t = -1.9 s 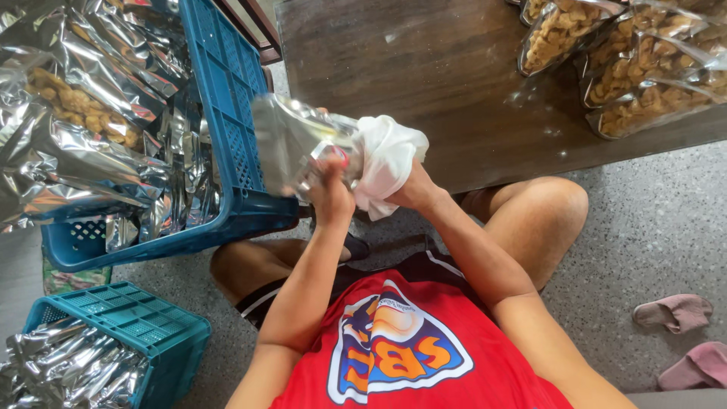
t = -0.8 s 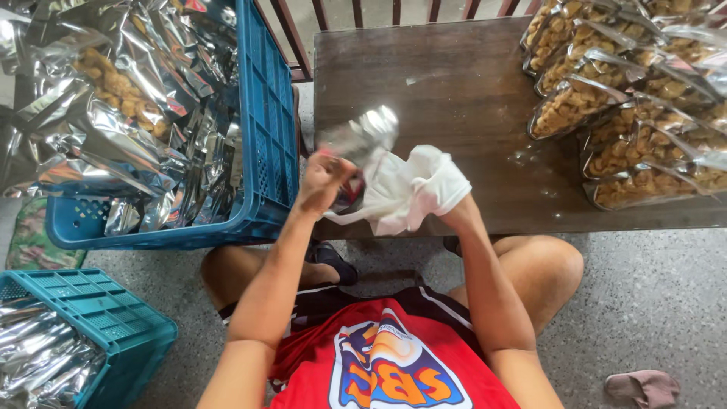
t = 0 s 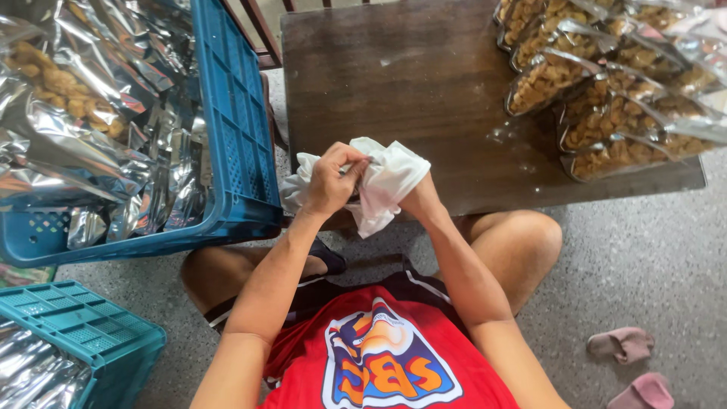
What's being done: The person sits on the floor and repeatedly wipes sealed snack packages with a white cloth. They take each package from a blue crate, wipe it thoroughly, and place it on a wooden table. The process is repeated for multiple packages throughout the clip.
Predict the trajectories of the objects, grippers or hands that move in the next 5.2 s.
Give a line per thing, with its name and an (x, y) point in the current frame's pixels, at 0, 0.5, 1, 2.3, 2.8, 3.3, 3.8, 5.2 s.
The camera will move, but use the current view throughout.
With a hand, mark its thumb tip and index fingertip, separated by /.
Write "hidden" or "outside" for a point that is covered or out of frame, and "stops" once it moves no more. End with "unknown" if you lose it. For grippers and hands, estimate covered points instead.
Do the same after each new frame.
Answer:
white cloth: (384, 182) (378, 183) (383, 185) (374, 181) (385, 186) (403, 190) (403, 194) (370, 170)
silver and clear snack pouch: (358, 176) (359, 170) (349, 169) (336, 180) (360, 178) (443, 135) (500, 127) (538, 122)
left hand: (367, 164)/(366, 162) (353, 152)/(349, 154) (353, 155)/(345, 158) (361, 172)/(357, 174) (369, 179)/(358, 144) (396, 96)/(395, 98) (477, 105)/(474, 110) (288, 155)/(292, 133)
right hand: (377, 176)/(381, 169) (365, 178)/(371, 170) (375, 185)/(379, 174) (372, 186)/(377, 182) (370, 186)/(369, 172) (423, 176)/(425, 165) (416, 207)/(414, 203) (377, 161)/(374, 140)

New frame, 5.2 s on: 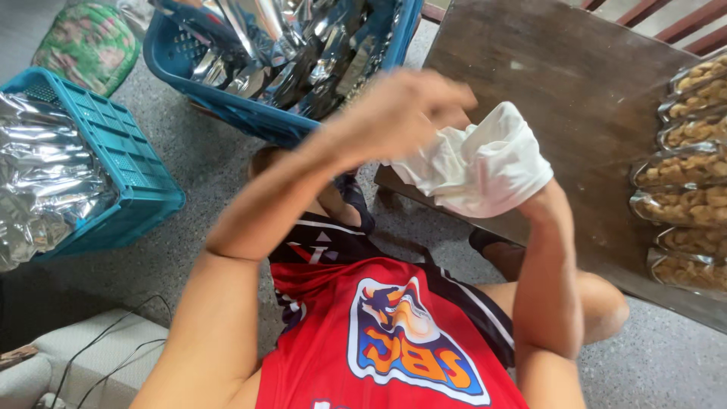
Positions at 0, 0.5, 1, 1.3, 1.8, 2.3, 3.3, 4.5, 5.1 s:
white cloth: (486, 165) (486, 159) (498, 167) (534, 173) (553, 185) (563, 186) (548, 193) (512, 185) (522, 176)
silver and clear snack pouch: hidden hidden (514, 13) (546, 153) (548, 142) (555, 153) (516, 100) (487, 148) (486, 143)
right hand: (501, 159)/(505, 138) (500, 165)/(509, 145) (511, 167)/(527, 137) (521, 154)/(547, 128) (534, 158)/(568, 132) (529, 169)/(568, 137) (507, 180)/(540, 130) (505, 170)/(513, 154) (510, 167)/(528, 150)

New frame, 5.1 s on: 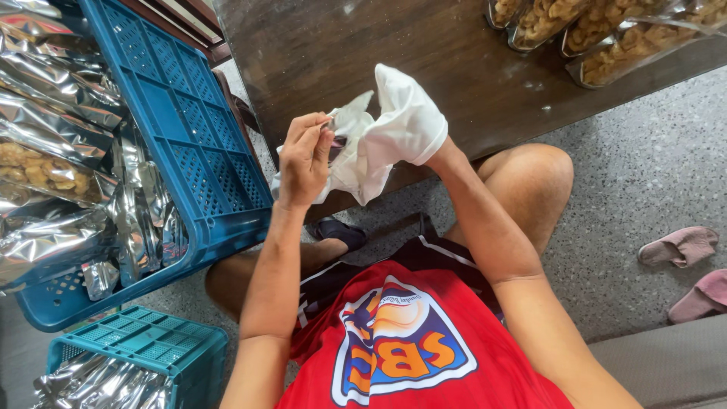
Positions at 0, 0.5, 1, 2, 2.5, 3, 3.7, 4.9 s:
white cloth: (392, 131) (392, 145) (379, 146) (383, 146) (385, 159) (413, 146) (435, 125) (379, 124)
silver and clear snack pouch: (332, 139) (344, 143) (333, 141) (349, 142) (342, 155) (362, 145) (381, 100) (568, 24)
left hand: (331, 132)/(330, 123) (336, 132)/(330, 123) (318, 119)/(314, 131) (355, 143)/(352, 141) (352, 140)/(356, 124) (350, 131)/(355, 125) (355, 68)/(349, 72) (582, 26)/(583, 28)
right hand: (374, 134)/(378, 104) (369, 150)/(368, 131) (361, 137)/(358, 128) (372, 141)/(373, 135) (373, 154)/(373, 145) (404, 141)/(403, 129) (439, 102)/(439, 91) (421, 142)/(423, 137)

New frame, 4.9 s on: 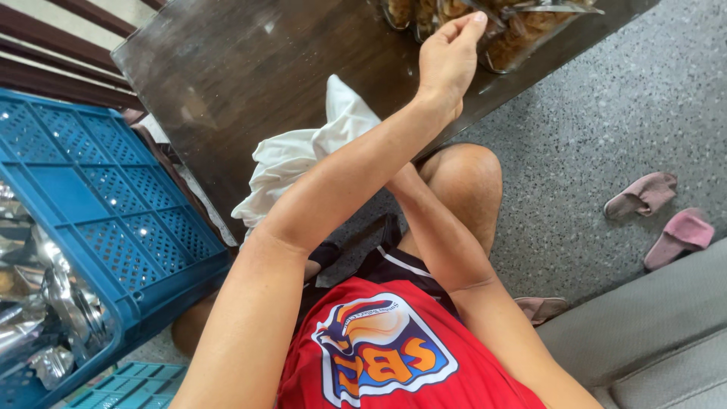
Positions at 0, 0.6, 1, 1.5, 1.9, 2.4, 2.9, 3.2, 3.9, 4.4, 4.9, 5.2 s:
white cloth: (309, 148) (310, 167) (187, 198) (182, 255) (208, 237) (288, 192) (291, 187) (297, 183) (310, 181) (315, 187) (310, 181) (317, 174)
silver and clear snack pouch: (466, 17) (463, 38) stops
silver and clear snack pouch: hidden hidden hidden hidden hidden (222, 205) (231, 205) (234, 209) (219, 177) (206, 182) (275, 241) (284, 239)
left hand: (479, 16)/(484, 16) (244, 128)/(289, 129) (214, 252)/(227, 231) unknown
right hand: (355, 157)/(357, 151) (258, 164)/(253, 152) (154, 168)/(152, 155) (148, 267)/(140, 245) (181, 248)/(168, 224) (262, 208)/(252, 183) (261, 215)/(246, 191) (276, 210)/(258, 178) (294, 178)/(289, 161) (299, 201)/(285, 184) (319, 219)/(290, 186) (328, 197)/(307, 170)

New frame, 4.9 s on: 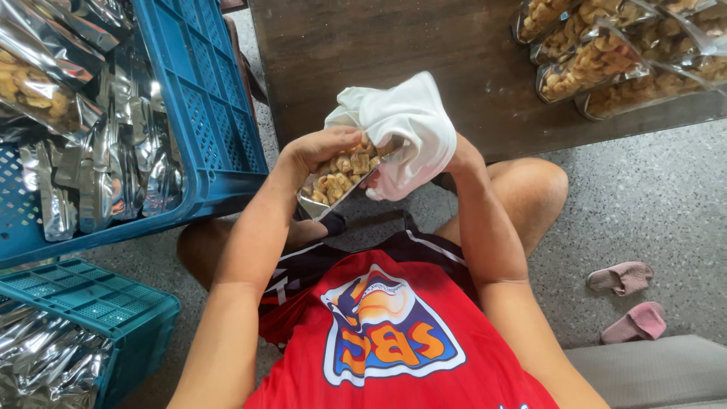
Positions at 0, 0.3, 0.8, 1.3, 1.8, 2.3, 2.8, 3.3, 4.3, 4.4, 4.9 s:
white cloth: (407, 131) (402, 131) (402, 138) (400, 137) (396, 140) (395, 138) (387, 135) (392, 140) (409, 147) (397, 150) (366, 143)
silver and clear snack pouch: (341, 176) (342, 181) (363, 152) (355, 124) (356, 129) (357, 131) (357, 134) (357, 144) (357, 65) (388, 44) (497, 115)
left hand: (357, 134)/(377, 150) (361, 141)/(380, 159) (376, 123)/(374, 115) (344, 102)/(331, 99) (355, 107)/(350, 110) (353, 105)/(350, 113) (365, 120)/(359, 125) (369, 124)/(360, 126) (352, 29)/(342, 46) (377, 15)/(364, 34) (511, 109)/(507, 110)
right hand: (396, 170)/(385, 128) (402, 156)/(394, 124) (386, 137)/(382, 116) (386, 131)/(387, 113) (385, 133)/(384, 117) (382, 135)/(382, 121) (377, 127)/(374, 121) (379, 144)/(378, 127) (450, 122)/(449, 113) (430, 145)/(429, 130) (403, 185)/(396, 172)

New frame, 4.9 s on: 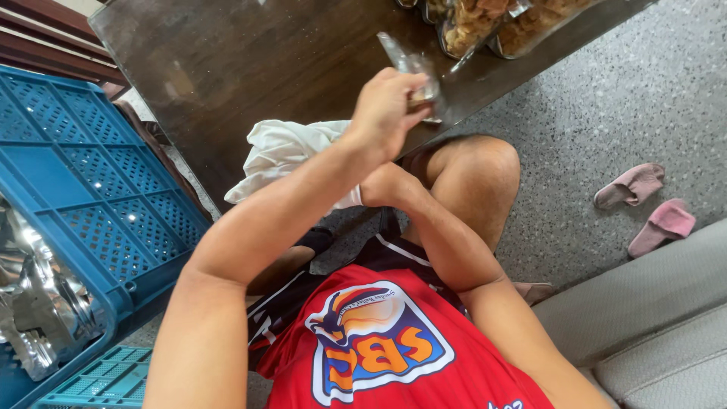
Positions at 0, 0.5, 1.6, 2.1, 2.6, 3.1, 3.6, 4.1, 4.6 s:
white cloth: (295, 159) (307, 158) (183, 136) (158, 177) (223, 138) (265, 142) (266, 143) (288, 145) (312, 175)
silver and clear snack pouch: (415, 82) (479, 58) (499, 1) stops
silver and clear snack pouch: hidden hidden hidden hidden hidden (225, 158) (227, 142) (219, 176) (204, 165)
left hand: (419, 77)/(415, 78) (527, 45)/(523, 61) (98, 244)/(92, 232) unknown
right hand: (350, 186)/(338, 175) (343, 141)/(331, 122) (185, 148)/(157, 114) (178, 213)/(109, 162) (236, 168)/(212, 107) (274, 189)/(242, 147) (264, 185)/(241, 147) (275, 174)/(249, 138) (297, 200)/(271, 152)

